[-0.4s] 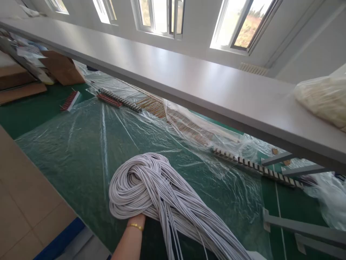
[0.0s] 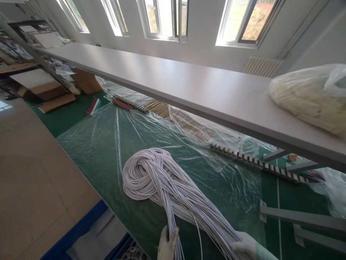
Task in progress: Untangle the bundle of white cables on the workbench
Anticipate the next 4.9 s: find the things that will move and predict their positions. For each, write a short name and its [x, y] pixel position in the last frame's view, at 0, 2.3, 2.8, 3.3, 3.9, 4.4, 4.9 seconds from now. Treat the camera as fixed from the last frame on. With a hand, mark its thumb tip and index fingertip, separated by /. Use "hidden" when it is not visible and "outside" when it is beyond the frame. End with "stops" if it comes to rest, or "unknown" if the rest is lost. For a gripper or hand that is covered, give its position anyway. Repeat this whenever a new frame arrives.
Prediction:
bundle of white cables: [162, 188] [148, 177] [141, 175] [133, 175] [135, 184] [164, 233] [171, 243]
left hand: [171, 227]/[168, 224] [120, 167]/[123, 166] [110, 167]/[121, 169] [120, 175]/[123, 170] [122, 190]/[129, 184] outside [116, 255]/[125, 230]
right hand: [232, 242]/[226, 242] [132, 195]/[135, 183] [128, 185]/[133, 184] [126, 172]/[133, 166] [140, 201]/[144, 213] outside outside

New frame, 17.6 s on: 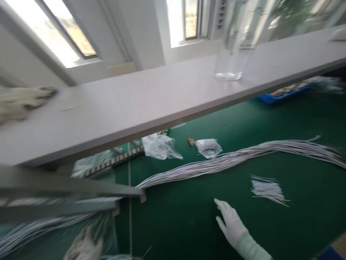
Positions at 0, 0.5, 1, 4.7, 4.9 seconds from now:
right hand: [219, 216]/[213, 201] outside outside unknown

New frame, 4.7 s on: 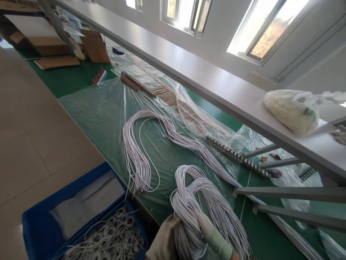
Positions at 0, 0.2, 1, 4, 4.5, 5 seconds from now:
bundle of white cables: [192, 202] [199, 200] [198, 205] hidden [222, 197] [178, 173]

